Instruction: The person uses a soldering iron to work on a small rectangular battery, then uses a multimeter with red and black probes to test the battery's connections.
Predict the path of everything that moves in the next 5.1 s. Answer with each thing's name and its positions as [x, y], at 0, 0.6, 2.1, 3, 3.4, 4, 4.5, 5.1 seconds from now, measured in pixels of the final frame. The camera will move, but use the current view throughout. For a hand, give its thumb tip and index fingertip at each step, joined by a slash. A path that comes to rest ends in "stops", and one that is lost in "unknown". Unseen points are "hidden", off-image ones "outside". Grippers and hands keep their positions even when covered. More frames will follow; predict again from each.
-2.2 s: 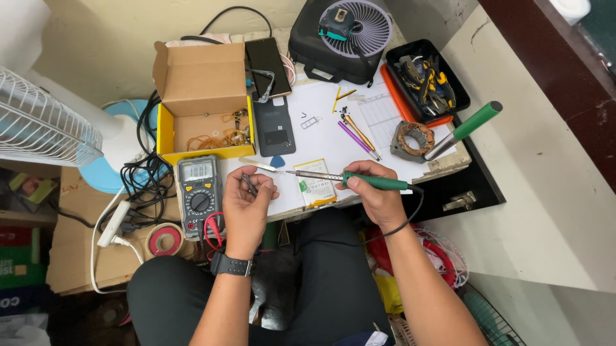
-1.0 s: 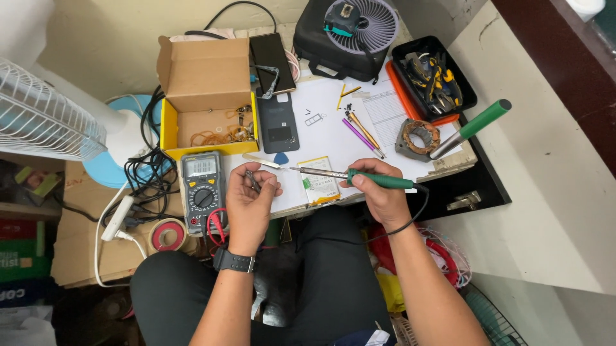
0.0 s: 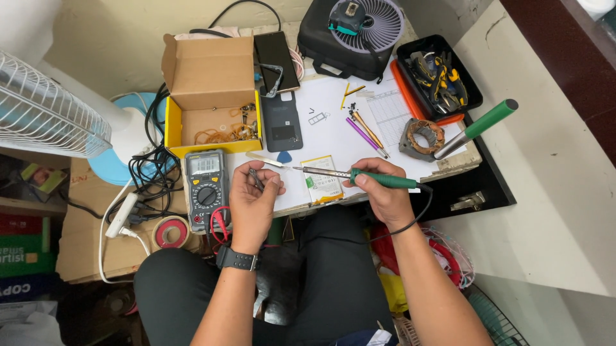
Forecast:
green-handled soldering iron with black cord: [355, 176] [355, 176] [361, 204] [376, 216] [378, 217] [400, 246] [347, 257] [335, 245]
white rectangular battery with yellow edges: [322, 180] [322, 180] [322, 180] [333, 186] [327, 183] [322, 280] [309, 305] [302, 302]
left hand: [275, 179]/[261, 165] [276, 180]/[262, 165] [280, 174]/[278, 154] [333, 180]/[323, 159] [331, 179]/[322, 162] [321, 283]/[308, 250] [315, 304]/[306, 286] [311, 295]/[304, 279]
right hand: [355, 176]/[354, 168] [354, 176]/[354, 168] [345, 215]/[350, 200] [361, 226]/[365, 212] [362, 228]/[368, 213] [374, 279]/[395, 251] [330, 295]/[339, 264] [323, 277]/[327, 246]

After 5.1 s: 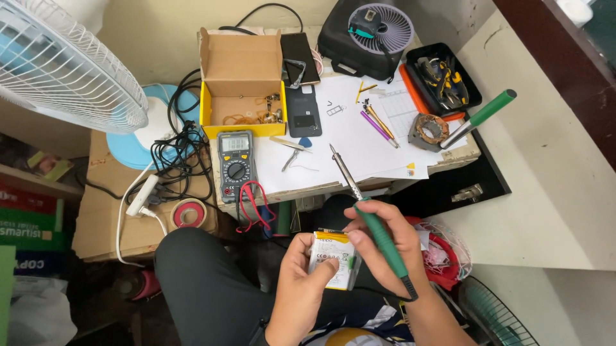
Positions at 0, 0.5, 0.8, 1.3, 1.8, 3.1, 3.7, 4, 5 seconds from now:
left hand: [337, 260]/[329, 246] [337, 259]/[330, 246] [336, 260]/[330, 245] [336, 261]/[331, 246] [335, 260]/[329, 245] [333, 263]/[325, 259] [332, 261]/[329, 260] [333, 263]/[330, 258] [336, 264]/[332, 254]

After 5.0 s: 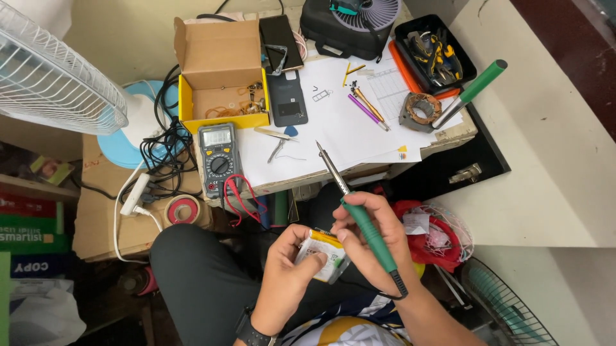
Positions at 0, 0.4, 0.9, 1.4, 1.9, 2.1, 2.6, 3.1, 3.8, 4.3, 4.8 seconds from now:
green-handled soldering iron with black cord: [349, 201] [351, 201] [357, 198] [365, 196] stops
white rectangular battery with yellow edges: [322, 256] [321, 253] [327, 253] [324, 249] [323, 246] [323, 245] [323, 246] [323, 246] [323, 244] stops
left hand: [324, 255]/[319, 245] [323, 254]/[316, 248] [327, 251]/[321, 236] [326, 245]/[317, 230] [326, 243]/[317, 227] [325, 243]/[317, 227] [326, 244]/[319, 228] [326, 244]/[319, 228] [325, 242]/[318, 226] stops
right hand: [342, 232]/[344, 203] [339, 235]/[345, 204] [349, 230]/[351, 202] [353, 224]/[358, 197] [353, 227]/[360, 198] [351, 226]/[359, 197] [352, 225]/[359, 196] [351, 227]/[360, 197] [350, 226]/[358, 197] [348, 224]/[355, 194] [348, 221]/[356, 194]

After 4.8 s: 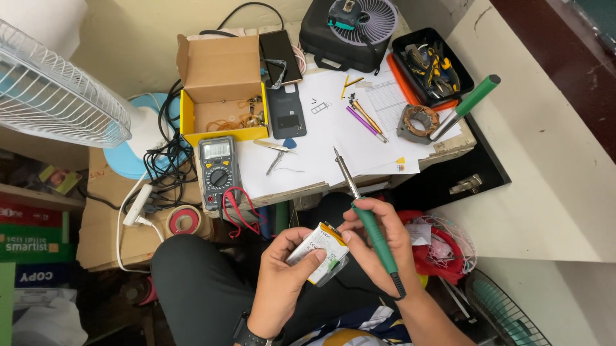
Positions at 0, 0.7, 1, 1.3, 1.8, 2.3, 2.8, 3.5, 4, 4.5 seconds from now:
green-handled soldering iron with black cord: [360, 205] [359, 205] [359, 206] [360, 206] [360, 207] [360, 208] [371, 202] [398, 192] [385, 182] [382, 182]
white rectangular battery with yellow edges: [320, 254] [319, 254] [319, 255] [318, 255] [318, 255] [319, 254] [315, 237] [319, 155] stops
left hand: [323, 251]/[316, 236] [322, 252]/[316, 238] [321, 252]/[316, 236] [321, 252]/[316, 237] [322, 252]/[316, 237] [322, 253]/[316, 237] [312, 234]/[311, 217] [308, 149]/[308, 137] [310, 155]/[306, 151] [297, 168]/[302, 152]
right hand: [346, 235]/[353, 207] [345, 235]/[352, 208] [346, 234]/[353, 208] [349, 234]/[353, 209] [349, 235]/[354, 209] [349, 235]/[354, 210] [355, 230]/[363, 203] [401, 203]/[401, 188] [384, 195]/[387, 177] [382, 192]/[384, 174]

